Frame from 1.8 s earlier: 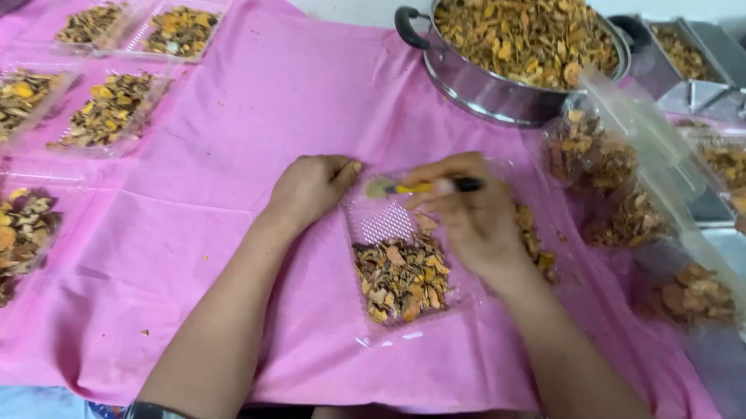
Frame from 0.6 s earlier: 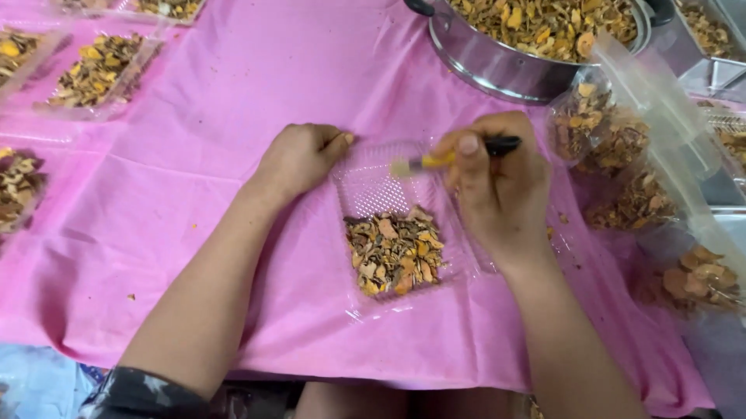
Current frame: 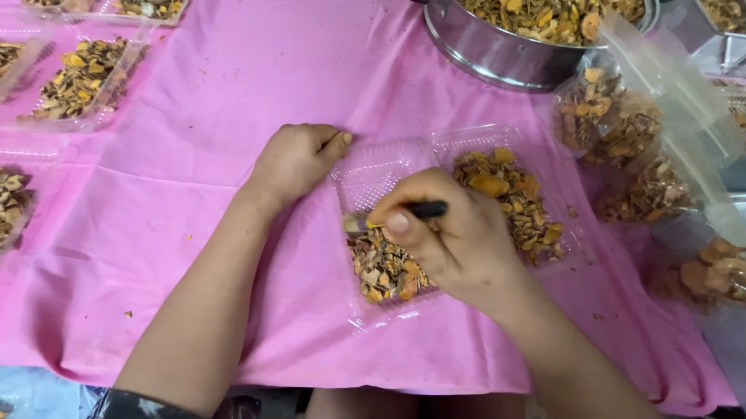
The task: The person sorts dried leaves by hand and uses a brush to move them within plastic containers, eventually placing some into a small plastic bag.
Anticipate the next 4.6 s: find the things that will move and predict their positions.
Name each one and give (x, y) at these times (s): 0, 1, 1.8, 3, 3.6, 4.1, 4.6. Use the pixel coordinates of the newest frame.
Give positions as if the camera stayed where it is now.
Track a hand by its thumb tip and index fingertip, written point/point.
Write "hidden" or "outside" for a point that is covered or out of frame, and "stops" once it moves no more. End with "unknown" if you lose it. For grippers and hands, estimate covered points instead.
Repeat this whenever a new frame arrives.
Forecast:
yellow-handled paintbrush: (390, 215) (549, 125) (537, 146) (550, 152) (575, 268) (610, 259) (614, 254)
tan dried slice: (388, 230) (388, 230) (388, 230) (428, 231) (416, 177) (410, 162) hidden
left hand: (350, 138)/(326, 162) (355, 148)/(339, 161) (357, 148)/(337, 162) (438, 220)/(425, 227) (415, 158)/(416, 168) (407, 147)/(437, 143) (380, 152)/(372, 150)
right hand: (389, 217)/(382, 214) (570, 79)/(568, 97) (548, 85)/(529, 110) (573, 97)/(561, 113) (674, 285)/(642, 268) outside outside/(735, 271)

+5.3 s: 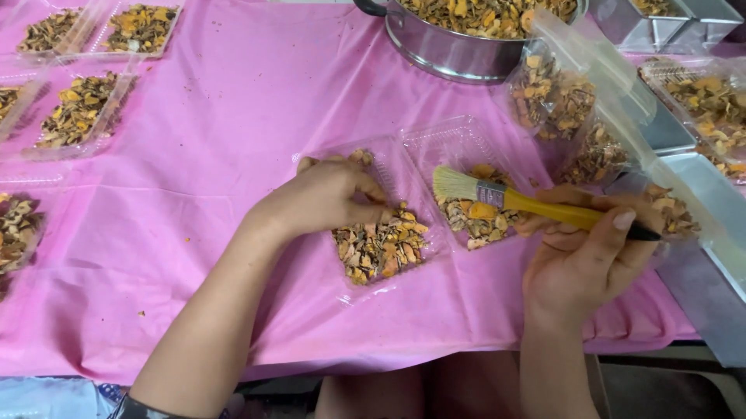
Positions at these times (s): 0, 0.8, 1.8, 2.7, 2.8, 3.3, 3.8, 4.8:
yellow-handled paintbrush: (539, 207) (457, 250) (550, 281) (546, 271) (547, 274) (544, 267) (529, 261) (556, 279)
left hand: (387, 219)/(383, 215) (373, 200)/(410, 174) (385, 215)/(388, 213) (382, 176)/(381, 180) (352, 162)/(340, 177) (384, 214)/(379, 219) (409, 180)/(417, 178) (425, 240)/(391, 230)
right hand: (628, 215)/(605, 209) (485, 256)/(452, 246) (622, 301)/(625, 287) (626, 314)/(626, 287) (620, 321)/(622, 293) (606, 290)/(603, 275) (584, 307)/(592, 290) (618, 306)/(613, 291)

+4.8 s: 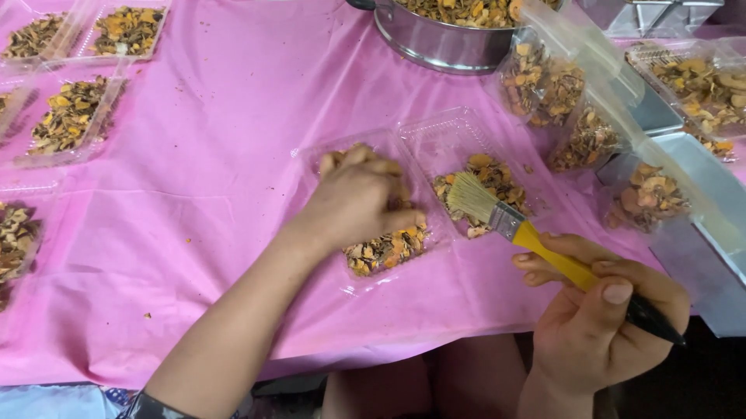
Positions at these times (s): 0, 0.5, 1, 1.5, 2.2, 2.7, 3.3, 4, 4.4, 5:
yellow-handled paintbrush: (554, 256) (479, 246) (533, 258) (549, 264) (522, 242) (530, 262) (553, 269) (562, 270) (539, 252) (520, 258)
left hand: (424, 229)/(389, 221) (396, 186)/(417, 177) (336, 168)/(323, 183) (401, 210)/(395, 222) (346, 147)/(349, 155) (364, 194)/(349, 137) (408, 241)/(383, 229) (413, 256)/(420, 235) (432, 198)/(438, 189) (334, 159)/(330, 168)
right hand: (615, 278)/(609, 265) (511, 270)/(494, 260) (583, 288)/(555, 274) (608, 294)/(595, 279) (575, 258)/(568, 247) (584, 278)/(570, 273) (614, 283)/(603, 275) (620, 283)/(612, 282) (603, 314)/(592, 283) (568, 282)/(556, 270)

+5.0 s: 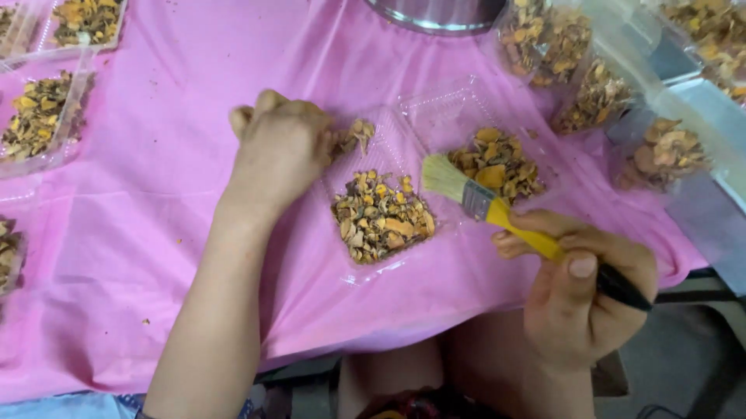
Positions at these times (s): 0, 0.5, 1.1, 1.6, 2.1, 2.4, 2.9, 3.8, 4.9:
yellow-handled paintbrush: (527, 233) (555, 239) (565, 247) (519, 246) (494, 238) (535, 251) (558, 256) (505, 254) (541, 233)
long orange dried slice: (397, 227) (418, 201) (429, 175) (425, 167) (406, 171) (394, 138) hidden hidden hidden
left hand: (321, 140)/(319, 150) (407, 208)/(411, 205) (421, 188)/(433, 177) (420, 175)/(431, 161) (408, 158)/(423, 140) (391, 136)/(403, 123) (346, 159)/(351, 147) (385, 165)/(400, 154) (408, 233)/(383, 209)
right hand: (581, 256)/(567, 242) (617, 273)/(600, 255) (639, 286)/(633, 271) (579, 291)/(565, 267) (551, 302)/(544, 267) (628, 358)/(579, 276) (653, 324)/(633, 287) (539, 254)/(566, 259) (597, 249)/(595, 244)

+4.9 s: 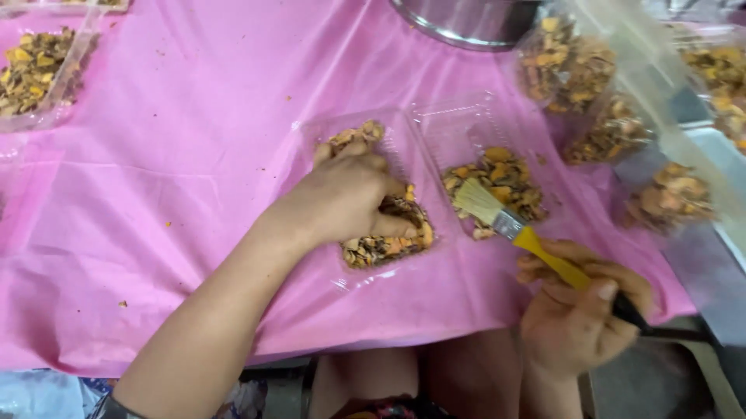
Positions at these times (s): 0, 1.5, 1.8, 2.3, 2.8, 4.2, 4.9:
yellow-handled paintbrush: (548, 256) (557, 260) (521, 248) (567, 251) (514, 253) (521, 258) (536, 262)
left hand: (411, 239)/(388, 212) (400, 168)/(435, 123) (396, 149)/(425, 118) (347, 145)/(355, 135) (348, 181)/(355, 177) (385, 174)/(362, 188) (416, 219)/(404, 215)
right hand: (604, 281)/(601, 274) (627, 310)/(609, 283) (556, 277)/(519, 256) (646, 306)/(626, 275) (573, 287)/(559, 269) (579, 287)/(565, 269) (600, 294)/(585, 274)

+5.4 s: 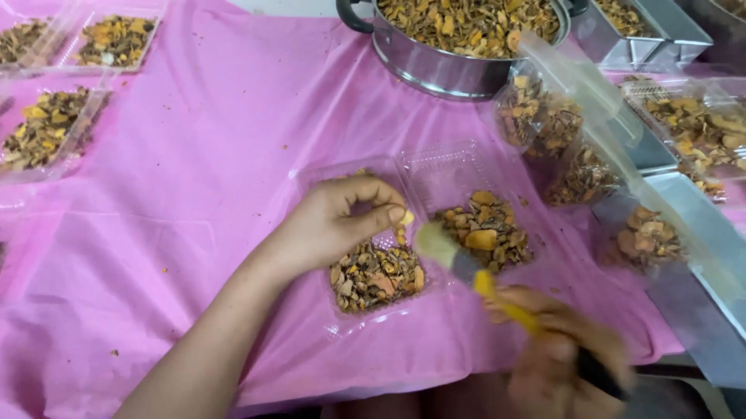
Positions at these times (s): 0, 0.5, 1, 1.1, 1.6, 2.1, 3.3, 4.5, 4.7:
yellow-handled paintbrush: (513, 308) (525, 314) (542, 322) (547, 322) (509, 319) (504, 324) (562, 338) (527, 330) (490, 323)
broad peach-colored dried slice: (381, 283) (381, 283) (406, 272) (413, 257) (408, 231) (384, 194) hidden hidden hidden
left hand: (401, 218)/(406, 216) (339, 217)/(341, 211) (399, 270)/(379, 275) (418, 262)/(401, 259) (403, 239)/(413, 235) (379, 205)/(392, 188) (348, 262)/(345, 264) (389, 244)/(415, 229) (390, 240)/(417, 225)
right hand: (556, 331)/(515, 302) (582, 348)/(578, 326) (597, 349)/(594, 331) (609, 357)/(605, 337) (555, 377)/(515, 342) (555, 359)/(520, 333) (633, 377)/(621, 348) (581, 371)/(557, 340) (538, 377)/(526, 346)

